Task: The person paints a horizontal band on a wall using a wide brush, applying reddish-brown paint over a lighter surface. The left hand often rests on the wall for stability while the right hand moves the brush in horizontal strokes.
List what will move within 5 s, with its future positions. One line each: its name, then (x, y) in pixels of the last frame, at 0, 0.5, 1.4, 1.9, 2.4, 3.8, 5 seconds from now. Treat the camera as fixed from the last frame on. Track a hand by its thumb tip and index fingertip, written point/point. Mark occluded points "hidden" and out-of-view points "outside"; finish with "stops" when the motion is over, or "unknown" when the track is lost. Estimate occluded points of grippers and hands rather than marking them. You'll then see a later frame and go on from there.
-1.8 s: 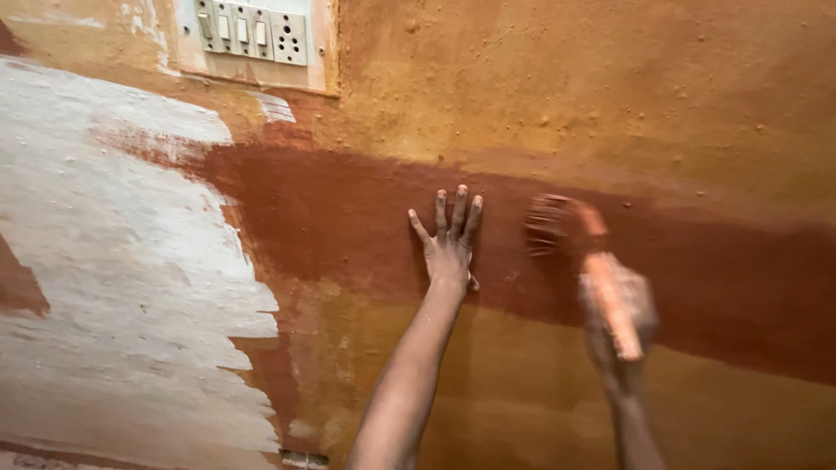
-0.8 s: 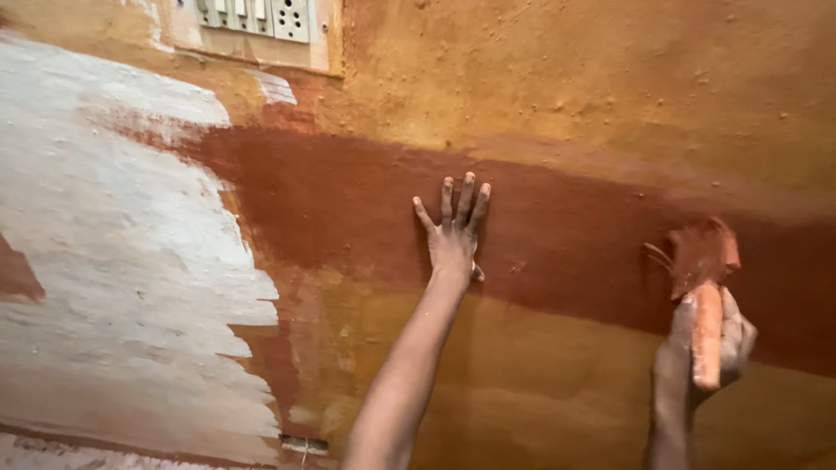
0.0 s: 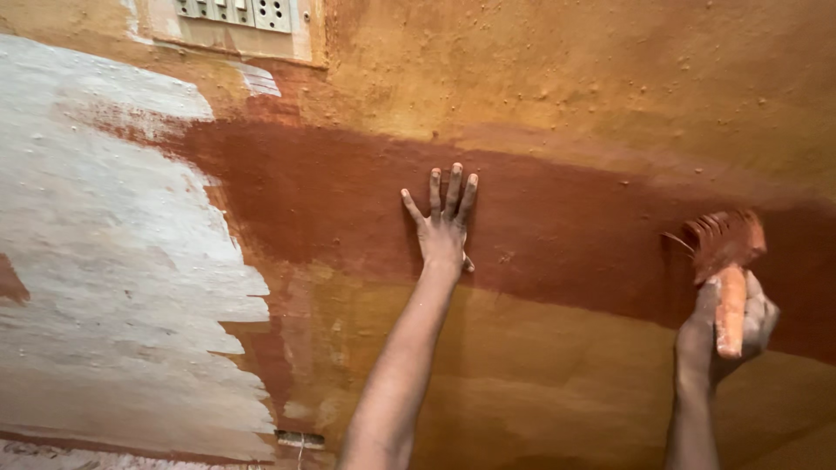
wide orange paintbrush: (729, 272) (547, 242) (578, 232) (544, 238) (693, 251) (492, 298) (589, 297)
left hand: (468, 267)/(473, 175) (466, 265)/(472, 173) (465, 267)/(468, 177) (465, 265)/(471, 173) (462, 263)/(465, 172) (438, 219)/(463, 169) (457, 262)/(463, 173)
right hand: (701, 286)/(723, 275) (534, 273)/(550, 250) (575, 253)/(588, 238) (532, 249)/(550, 228) (668, 269)/(696, 252) (492, 315)/(499, 292) (588, 306)/(610, 293)

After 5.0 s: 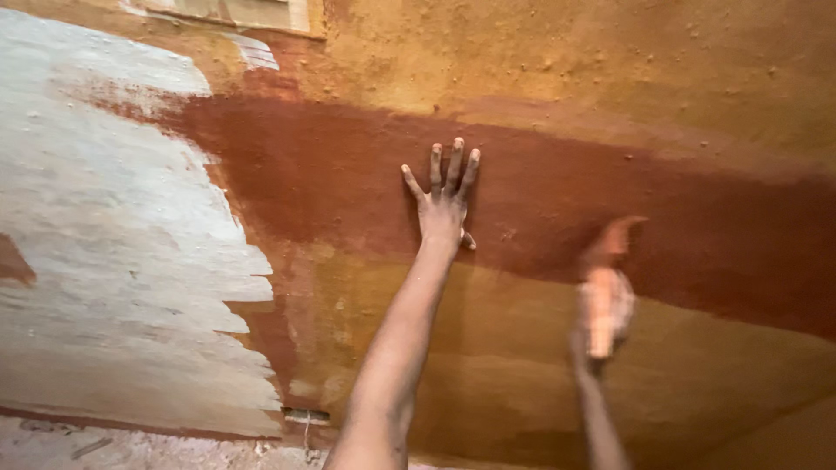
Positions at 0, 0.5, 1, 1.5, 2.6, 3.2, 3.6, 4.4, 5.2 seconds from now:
wide orange paintbrush: (605, 277) (637, 275) (499, 288) (483, 291) (435, 292) (286, 251) (352, 268) (379, 257) (353, 250)
left hand: (469, 244)/(474, 153) (466, 242)/(470, 148) (477, 224)/(476, 157) (493, 319)/(474, 295) (441, 316)/(431, 283) (310, 267)/(286, 250) (358, 278)/(354, 249) (381, 266)/(373, 235) (353, 265)/(356, 234)
right hand: (604, 286)/(626, 273) (598, 288)/(615, 267) (495, 309)/(503, 282) (481, 326)/(487, 290) (481, 272)/(505, 201) (478, 268)/(515, 197) (467, 274)/(508, 200) (442, 252)/(443, 179) (457, 236)/(434, 187)

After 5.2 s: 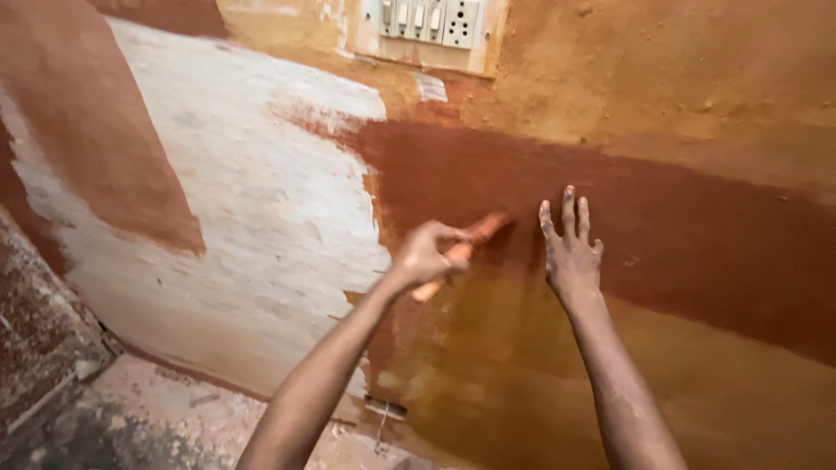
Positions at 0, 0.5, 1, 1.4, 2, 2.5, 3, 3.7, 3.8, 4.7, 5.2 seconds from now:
wide orange paintbrush: (462, 251) (458, 228) (489, 248) (455, 200) (503, 204) (413, 179) (547, 215) (538, 208) (562, 217) (519, 202) (606, 221)
left hand: (462, 264)/(466, 237) (468, 249)/(456, 220) (487, 259)/(494, 234) (457, 211)/(455, 189) (520, 221)/(504, 193) (426, 184)/(403, 165) (542, 225)/(547, 203) (546, 223)/(538, 196) (562, 228)/(560, 202) (533, 207)/(512, 187) (550, 226)/(554, 209)
right hand: (559, 251)/(543, 201) (564, 255)/(551, 201) (567, 251)/(554, 198) (570, 249)/(557, 200) (555, 263)/(560, 196) (546, 266)/(557, 200) (548, 266)/(558, 200) (546, 263)/(555, 204) (549, 258)/(559, 205) (552, 253)/(532, 243) (623, 267)/(625, 240)

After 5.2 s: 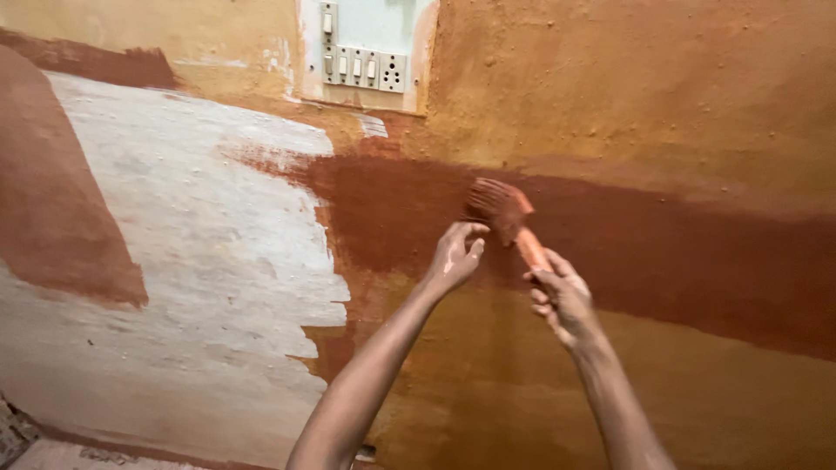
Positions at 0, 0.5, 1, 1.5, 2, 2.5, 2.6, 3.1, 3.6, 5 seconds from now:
wide orange paintbrush: (522, 235) (595, 257) (595, 266) (587, 272) (633, 267) (624, 268) (658, 271) (549, 258) (570, 244) (679, 270)
left hand: (480, 243)/(482, 230) (494, 259)/(497, 183) stops
right hand: (539, 270)/(540, 249) (613, 296)/(612, 283) (617, 292)/(627, 291) (581, 287)/(586, 273) (616, 280)/(618, 269) (617, 282)/(621, 272) (644, 283)/(654, 278) (545, 275)/(546, 263) (554, 258)/(559, 248) (665, 276)/(672, 271)

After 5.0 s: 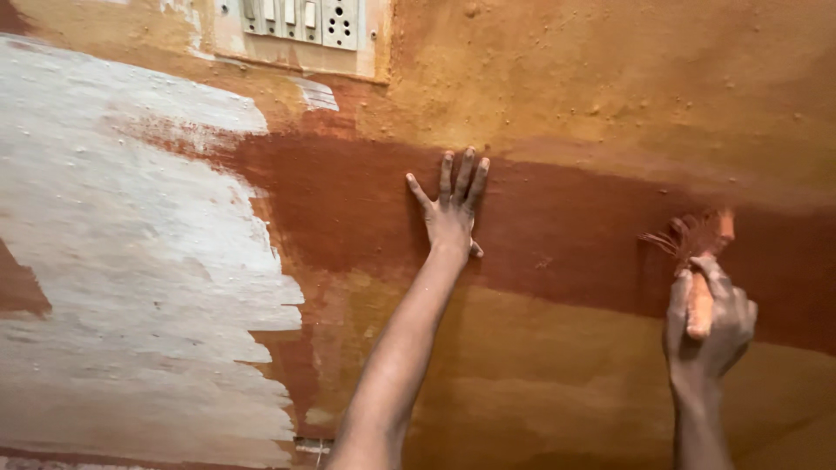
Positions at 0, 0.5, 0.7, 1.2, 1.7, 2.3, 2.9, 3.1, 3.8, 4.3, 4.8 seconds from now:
wide orange paintbrush: (701, 266) (569, 248) (621, 260) (512, 323) (636, 276) (636, 263) (604, 283) (609, 264) (605, 257) (569, 282) (445, 338)
left hand: (477, 253)/(485, 157) (474, 251)/(484, 160) (473, 253)/(480, 161) (477, 259)/(481, 169) (497, 267)/(525, 217) (467, 245)/(510, 209) unknown
right hand: (685, 274)/(692, 267) (567, 274)/(569, 257) (614, 278)/(634, 262) (513, 352)/(516, 328) (634, 307)/(643, 282) (638, 306)/(627, 274) (614, 307)/(591, 292) (613, 306)/(604, 288) (593, 304)/(576, 279) (589, 307)/(568, 289) (468, 347)/(447, 333)

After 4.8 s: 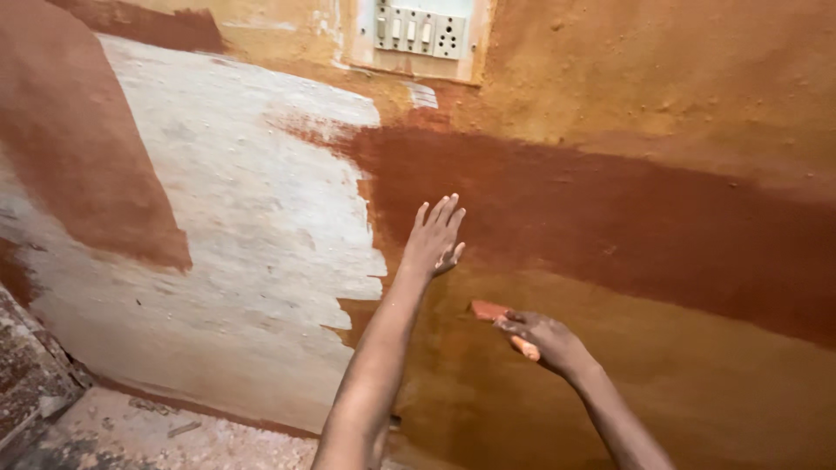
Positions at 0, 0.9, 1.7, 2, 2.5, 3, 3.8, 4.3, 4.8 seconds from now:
wide orange paintbrush: (504, 325) (472, 222) (439, 194) (415, 280) (407, 198) (413, 171) (412, 208) (480, 174) (521, 227)
left hand: (460, 247)/(460, 210) (407, 246)/(410, 216) (375, 229)/(386, 188) (373, 229)/(390, 191) (376, 224)/(390, 188) (369, 224)/(386, 190) (372, 225)/(386, 188) (370, 222)/(383, 185) (376, 232)/(383, 192)
right hand: (525, 336)/(507, 321) (482, 229)/(475, 215) (442, 231)/(434, 207) (414, 300)/(406, 280) (417, 233)/(402, 214) (421, 202)/(406, 184) (424, 235)/(406, 221) (478, 202)/(474, 176) (517, 242)/(516, 231)

